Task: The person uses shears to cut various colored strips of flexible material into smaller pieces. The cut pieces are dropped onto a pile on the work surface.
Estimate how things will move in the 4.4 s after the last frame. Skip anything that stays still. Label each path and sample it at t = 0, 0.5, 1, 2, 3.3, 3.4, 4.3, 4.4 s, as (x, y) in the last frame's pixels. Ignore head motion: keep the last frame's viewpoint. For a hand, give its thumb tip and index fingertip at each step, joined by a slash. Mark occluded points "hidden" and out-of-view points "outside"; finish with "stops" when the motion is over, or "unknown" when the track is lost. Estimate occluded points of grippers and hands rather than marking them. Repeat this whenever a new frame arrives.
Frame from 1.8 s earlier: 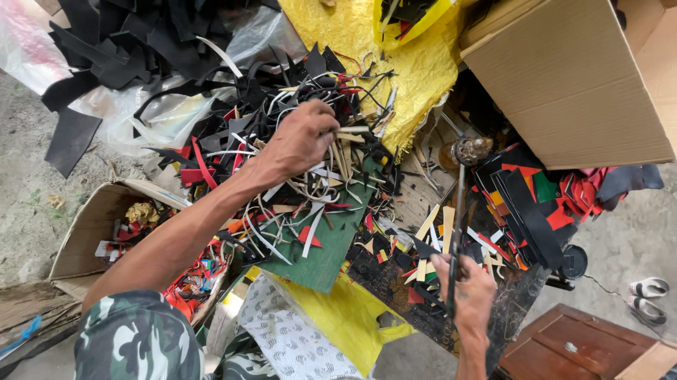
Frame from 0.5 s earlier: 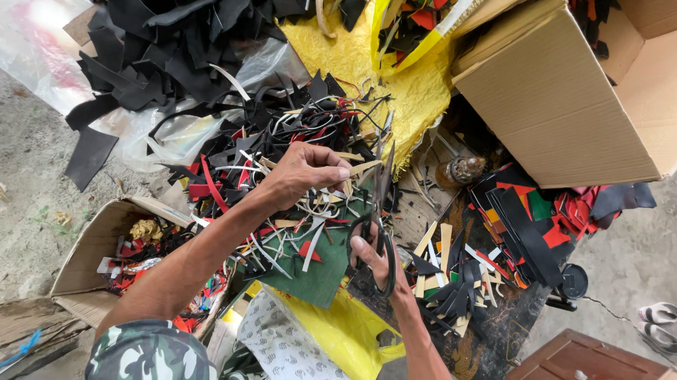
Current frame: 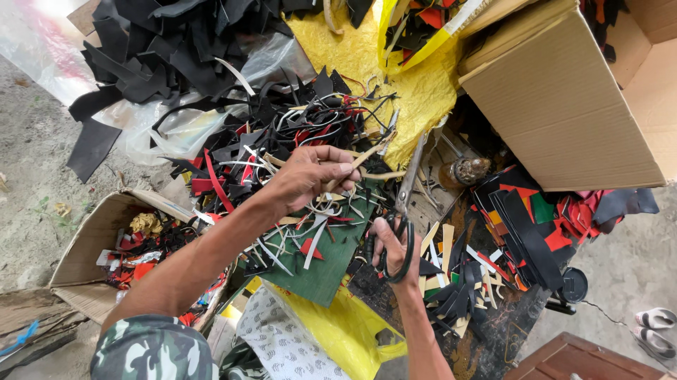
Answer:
large black-handled shears: (401, 209) (396, 199) (408, 200) (510, 310) (405, 191) (406, 194) (388, 222) (382, 227)
long thin beige strip: (365, 158) (365, 187) (380, 187) hidden hidden hidden hidden hidden
short narrow beige strip: hidden hidden hidden hidden (378, 170) (376, 183) (378, 188) (380, 189)
left hand: (345, 165)/(351, 162) (361, 183)/(367, 180) (375, 204)/(380, 190) (354, 161)/(356, 161) (381, 181)/(382, 165) (379, 172)/(378, 162) stops
right hand: (380, 223)/(375, 234) (384, 212)/(365, 218) (377, 212)/(377, 214) (487, 323)/(499, 330) (376, 203)/(377, 208) (374, 208)/(375, 211) (359, 245)/(362, 240) (354, 251)/(360, 248)

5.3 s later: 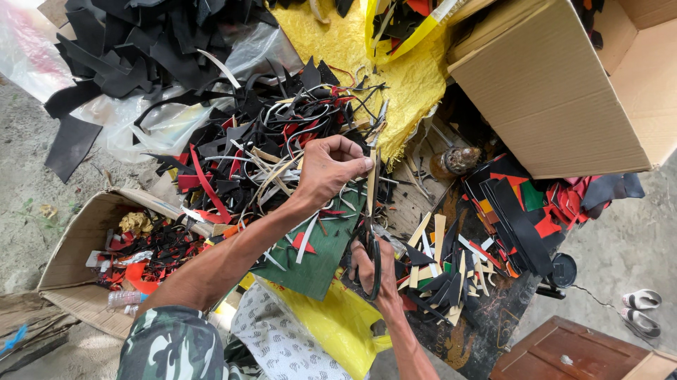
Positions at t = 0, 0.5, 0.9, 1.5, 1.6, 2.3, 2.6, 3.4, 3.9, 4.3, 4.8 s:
large black-handled shears: (370, 222) (403, 216) (427, 238) (466, 271) (456, 267) (408, 194) (399, 176) (370, 232) (361, 217) (361, 216) (352, 238)
tapered beige piece: hidden hidden hidden hidden hidden (360, 169) (365, 175) (342, 136) (346, 148) (345, 165) (330, 185)
left hand: (369, 162)/(362, 157) (364, 170)/(357, 166) (360, 176)/(362, 170) (340, 179)/(335, 179) (339, 178)/(336, 178) (358, 140)/(357, 137) (360, 151)/(357, 146) (352, 136)/(348, 137) (359, 146)/(357, 148) (356, 162)/(352, 166) (345, 182)/(342, 185)
right hand: (358, 247)/(356, 252) (382, 229)/(371, 236) (410, 257)/(415, 262) (449, 289)/(461, 295) (440, 285)/(450, 290) (383, 211)/(377, 213) (369, 192)/(368, 192) (356, 266)/(341, 253) (339, 234)/(337, 232) (333, 236)/(342, 239) (336, 255)/(334, 265)

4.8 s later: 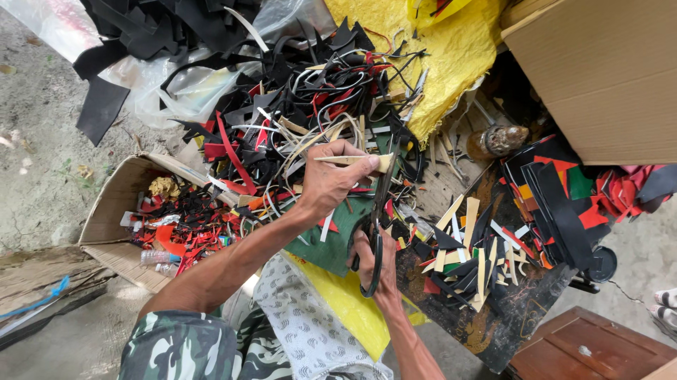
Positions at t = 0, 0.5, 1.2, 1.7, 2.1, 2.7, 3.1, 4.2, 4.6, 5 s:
large black-handled shears: (377, 216) (399, 209) (411, 176) (386, 204) (384, 205) (384, 208) (385, 210) (395, 213) (395, 214) (402, 212)
tapered beige piece: (358, 160) (359, 160) (380, 158) (383, 139) (381, 140) (384, 143) (385, 145) (392, 159) stops
left hand: (374, 159)/(371, 162) (371, 171)/(369, 172) (378, 167)/(381, 151) (381, 150)/(386, 127) (379, 149)/(385, 127) (378, 154)/(385, 131) (381, 156)/(386, 132) (374, 156)/(386, 143) (379, 158)/(387, 149) (379, 171)/(382, 152)
right hand: (359, 232)/(357, 243) (376, 223)/(370, 236) (384, 193)/(384, 199) (359, 234)/(363, 226) (355, 235)/(365, 234) (369, 242)/(370, 245) (371, 234)/(373, 249) (373, 232)/(377, 239) (381, 231)/(385, 245) (384, 231)/(386, 247)

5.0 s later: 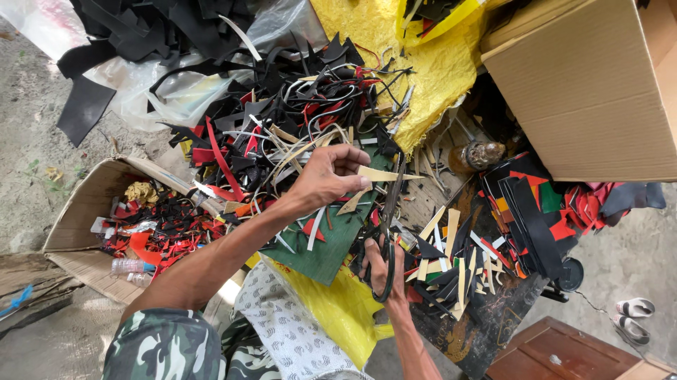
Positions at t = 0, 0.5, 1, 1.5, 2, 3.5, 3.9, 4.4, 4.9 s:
large black-handled shears: (386, 222) (388, 214) (476, 253) (475, 255) (422, 246) (421, 216) (411, 214) (380, 219) (374, 220)
forked beige strip: hidden hidden hidden hidden hidden (350, 131) (359, 135) (373, 148) (379, 160)
left hand: (365, 182)/(368, 163) (360, 168)/(362, 150) (346, 141)/(350, 128) (324, 190)/(321, 186) (315, 137)/(311, 128) (360, 179)/(364, 176) (363, 133)/(357, 133) (371, 147)/(367, 135) (377, 160)/(370, 154)
right hand: (368, 241)/(370, 256) (368, 231)/(363, 238) (457, 271)/(461, 274) (452, 271)/(459, 276) (408, 257)/(415, 257) (396, 226)/(394, 229) (389, 227)/(388, 228) (355, 239)/(356, 230) (351, 243)/(355, 245)

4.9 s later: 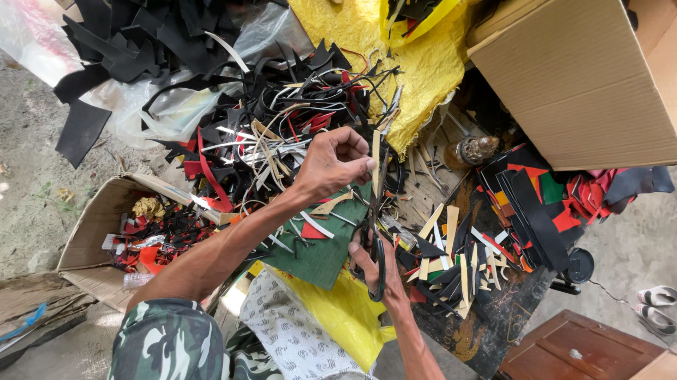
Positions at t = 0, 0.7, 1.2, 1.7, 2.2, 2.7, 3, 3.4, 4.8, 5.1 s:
large black-handled shears: (373, 222) (373, 224) (484, 231) (419, 230) (396, 227) (363, 230) (366, 213) (370, 217) (370, 226) (370, 226)
bent beige strip: hidden hidden (351, 148) (359, 164) (341, 154) (338, 113) (349, 138) (352, 141) (373, 171) (374, 171)
left hand: (372, 162)/(364, 156) (375, 171)/(366, 166) (412, 217)/(413, 209) (354, 149)/(353, 146) (349, 137)/(354, 121) (339, 115)/(338, 114) (348, 141)/(347, 140) (352, 145)/(350, 137) (370, 164)/(371, 164) (371, 159)/(368, 168)
right hand: (352, 245)/(356, 248) (359, 239)/(362, 261) (449, 236)/(444, 253) (396, 241)/(397, 259) (367, 242)/(370, 250) (342, 263)/(342, 255) (342, 235)/(342, 239) (351, 234)/(354, 253) (356, 242)/(359, 257) (357, 243)/(360, 259)

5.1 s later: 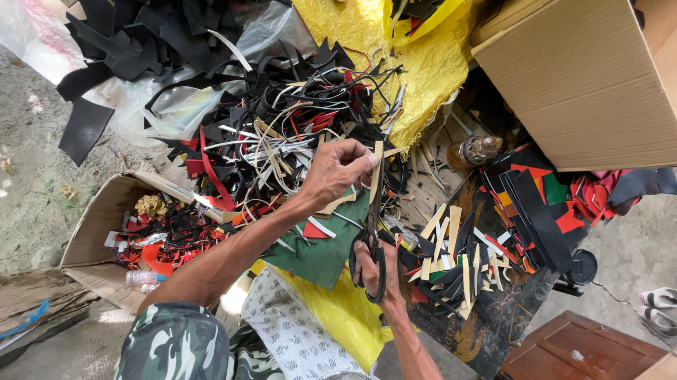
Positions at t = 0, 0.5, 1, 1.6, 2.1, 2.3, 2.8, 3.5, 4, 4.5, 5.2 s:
large black-handled shears: (372, 226) (377, 224) (379, 226) (459, 220) (387, 218) (385, 218) (382, 218) (380, 219) (492, 223) (470, 227) (468, 243)
bent beige strip: (377, 171) (381, 180) (377, 184) (406, 210) (430, 232) (430, 232) (430, 232) (430, 232) hidden hidden hidden
slim beige strip: hidden hidden hidden hidden (369, 141) (373, 144) (384, 157) (383, 165) (431, 229) hidden hidden
left hand: (374, 158)/(371, 167) (378, 169)/(373, 176) (376, 171)/(369, 179) (384, 164)/(376, 157) (365, 152)/(364, 136) (370, 155)/(375, 136) (380, 165)/(382, 144) (380, 169)/(383, 150) (414, 237)/(421, 227) (384, 186)/(389, 178) (414, 166)/(405, 160)
right hand: (359, 243)/(362, 259) (363, 244)/(365, 252) (364, 241)/(368, 256) (424, 230)/(417, 243) (369, 238)/(372, 251) (364, 245)/(363, 246) (357, 238)/(362, 243) (363, 234)/(367, 255) (452, 229)/(443, 238) (438, 234)/(432, 247) (438, 247)/(435, 260)

